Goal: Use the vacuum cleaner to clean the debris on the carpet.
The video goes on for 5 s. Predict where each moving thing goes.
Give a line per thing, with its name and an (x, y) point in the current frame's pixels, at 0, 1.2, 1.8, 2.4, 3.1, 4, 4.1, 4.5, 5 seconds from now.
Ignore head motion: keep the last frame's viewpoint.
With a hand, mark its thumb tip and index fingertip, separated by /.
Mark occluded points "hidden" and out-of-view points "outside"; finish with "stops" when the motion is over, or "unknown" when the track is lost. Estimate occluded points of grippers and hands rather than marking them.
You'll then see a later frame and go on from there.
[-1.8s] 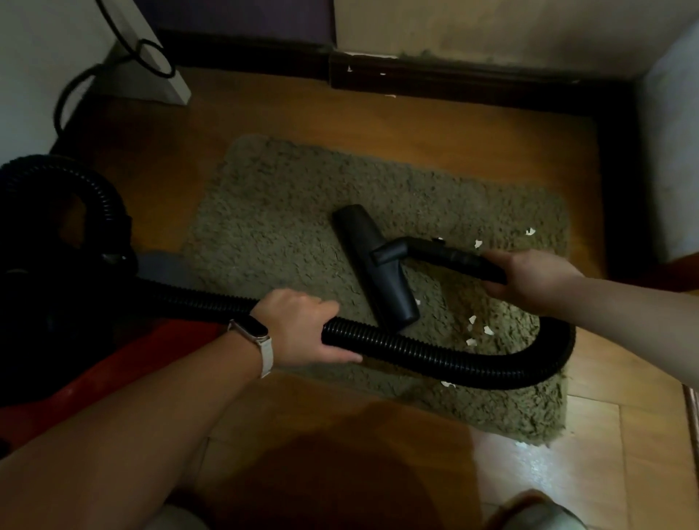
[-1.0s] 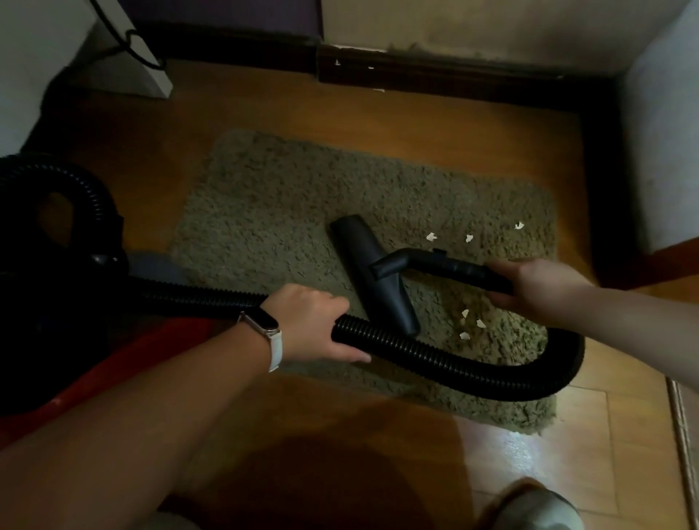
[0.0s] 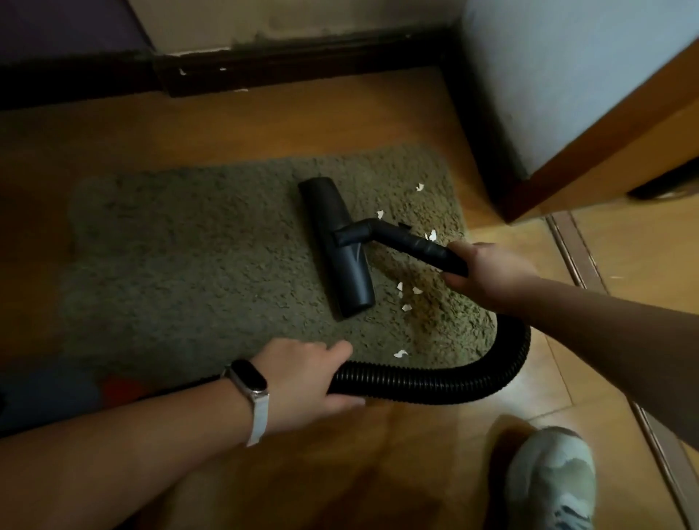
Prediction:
black vacuum hose with floor nozzle: (374, 229) (444, 297) (441, 287) (384, 276) (397, 259) (404, 272) (436, 259) (462, 242) (428, 204)
left hand: (366, 396)/(351, 363) (350, 408)/(340, 367) (345, 402)/(332, 361) (334, 410)/(323, 368) (334, 407)/(320, 366) (341, 402)/(325, 360) (344, 396)/(325, 357) (353, 379)/(332, 344) (343, 360)/(320, 332)
right hand: (445, 273)/(448, 260) (469, 387)/(478, 378) (462, 378)/(468, 361) (433, 350)/(438, 326) (440, 339)/(449, 326) (444, 356)/(449, 331) (465, 352)/(469, 332) (481, 324)/(482, 321) (461, 285)/(463, 274)

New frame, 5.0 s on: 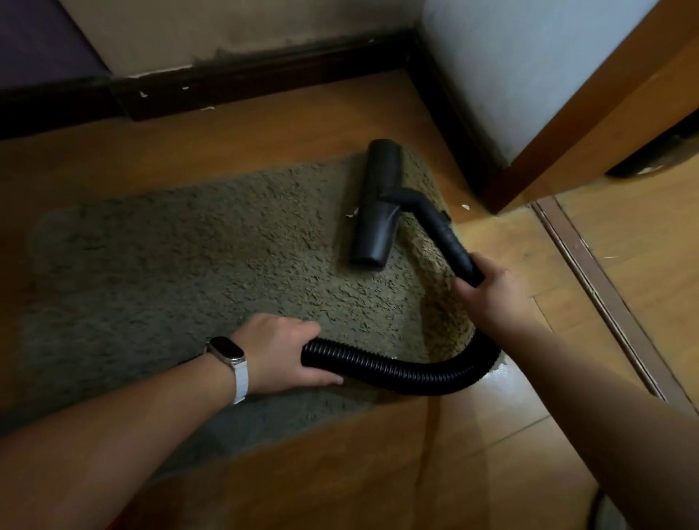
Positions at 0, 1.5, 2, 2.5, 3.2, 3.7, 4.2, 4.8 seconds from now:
black vacuum hose with floor nozzle: (411, 199) (378, 213) (417, 182) (388, 166) (354, 183) (412, 193) (442, 310) (470, 313)
left hand: (341, 375)/(312, 348) (344, 373)/(313, 347) (338, 357)/(307, 331) (330, 343)/(298, 324) (327, 348)/(298, 330) (338, 363)/(309, 338) (371, 467)/(346, 418) (367, 469)/(343, 419)
right hand: (456, 280)/(457, 269) (440, 279)/(434, 259) (458, 261)/(460, 246) (431, 231)/(433, 221) (413, 242)/(412, 225) (452, 269)/(452, 261) (500, 414)/(496, 383) (506, 420)/(505, 391)

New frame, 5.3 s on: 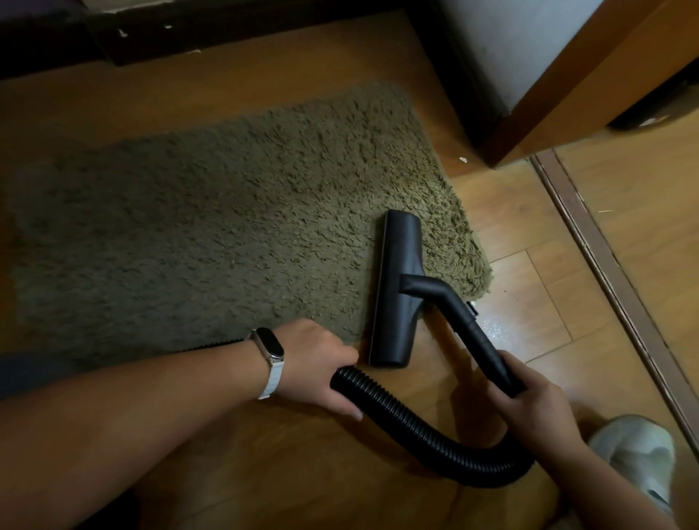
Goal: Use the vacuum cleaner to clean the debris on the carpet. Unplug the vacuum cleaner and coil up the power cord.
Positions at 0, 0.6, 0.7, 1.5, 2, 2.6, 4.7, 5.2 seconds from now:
black vacuum hose with floor nozzle: (437, 290) (402, 273) (388, 269) (375, 233) (323, 190) (285, 268) (216, 372) (216, 372)
left hand: (361, 411)/(341, 369) (352, 401)/(331, 360) (348, 400)/(327, 359) (336, 382)/(313, 343) (299, 371)/(267, 339) (298, 432)/(274, 398) outside outside
right hand: (486, 390)/(480, 362) (460, 362)/(458, 329) (451, 353)/(446, 323) (436, 309)/(431, 281) (398, 261)/(390, 240) (373, 310)/(358, 281) (195, 426)/(168, 390) outside

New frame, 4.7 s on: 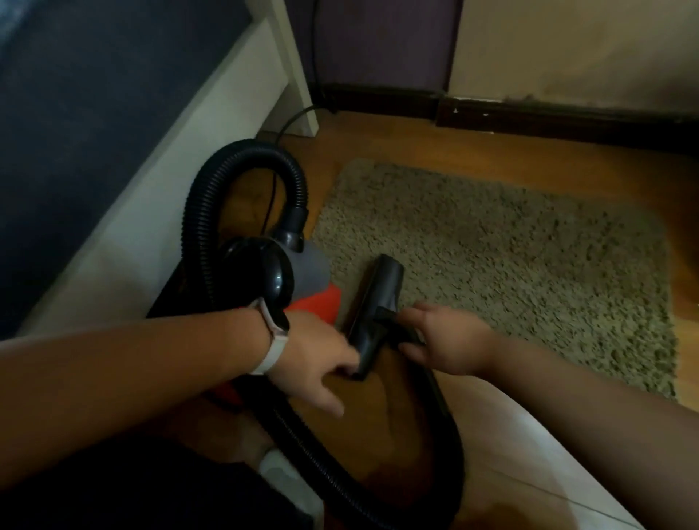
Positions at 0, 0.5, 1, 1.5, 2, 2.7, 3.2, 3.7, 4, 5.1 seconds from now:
black power cord with plug: (311, 107) (311, 107) (311, 107) (311, 107) (311, 107) (311, 107) (311, 107) (311, 107) (311, 107) outside
left hand: (341, 412)/(345, 377) (180, 299)/(179, 266) (197, 363)/(192, 304) (214, 356)/(202, 297) (176, 327)/(168, 286) outside outside outside outside outside
right hand: (399, 344)/(390, 315) (258, 299)/(253, 265) (207, 307)/(206, 274) (201, 317)/(201, 291) (213, 304)/(208, 272) (133, 142)/(162, 114) outside outside outside outside

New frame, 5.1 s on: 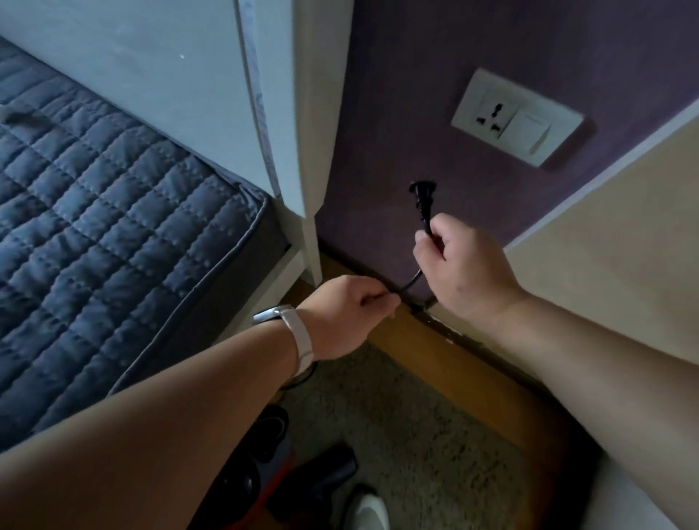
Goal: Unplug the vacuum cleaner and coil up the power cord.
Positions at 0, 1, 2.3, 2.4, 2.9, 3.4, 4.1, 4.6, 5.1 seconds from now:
red and black canister vacuum cleaner: (240, 481) (240, 481) (224, 489) (226, 485) (220, 509) outside hidden hidden hidden
black vacuum hose with floor nozzle: (317, 490) (317, 490) (325, 504) (333, 494) (309, 454) (236, 462) outside hidden hidden
black power cord with plug: (426, 224) (267, 374) (266, 379) (279, 375) (275, 387) (230, 413) (10, 400) outside hidden
left hand: (399, 291)/(395, 317) outside (204, 524)/(200, 505) (216, 518)/(212, 501) (212, 525)/(208, 518) outside unknown
right hand: (418, 232)/(439, 258) outside outside outside outside outside unknown

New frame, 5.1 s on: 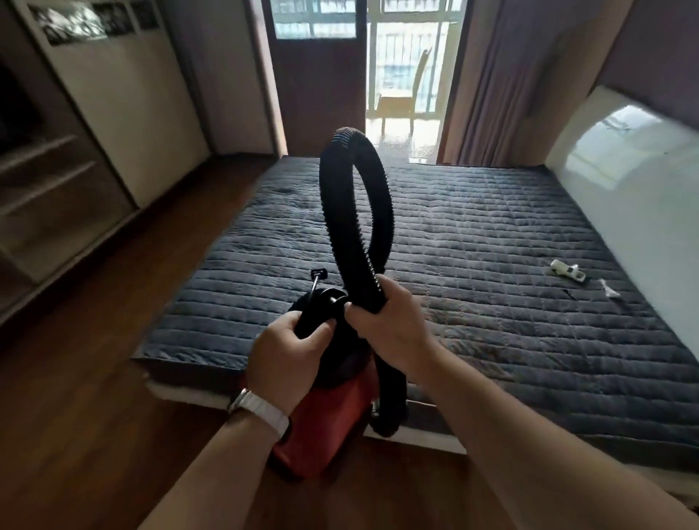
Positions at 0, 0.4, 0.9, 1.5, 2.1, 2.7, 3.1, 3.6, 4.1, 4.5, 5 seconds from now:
red and black canister vacuum cleaner: (322, 388) (127, 377) (21, 340) outside outside outside outside outside outside outside (55, 119)
black vacuum hose with floor nozzle: (363, 284) (156, 275) (48, 242) outside outside outside outside outside outside (20, 108) (85, 99)
black power cord with plug: (317, 282) (102, 292) outside outside outside outside outside outside outside outside (70, 101)
left hand: (332, 319)/(316, 337) (125, 322)/(119, 344) (2, 305)/outside outside outside outside outside outside outside outside (66, 109)/(65, 112)
right hand: (345, 308)/(360, 304) (138, 297)/(152, 291) (38, 259)/(55, 256) outside outside outside outside outside outside (17, 116)/(15, 110) (82, 105)/(81, 101)

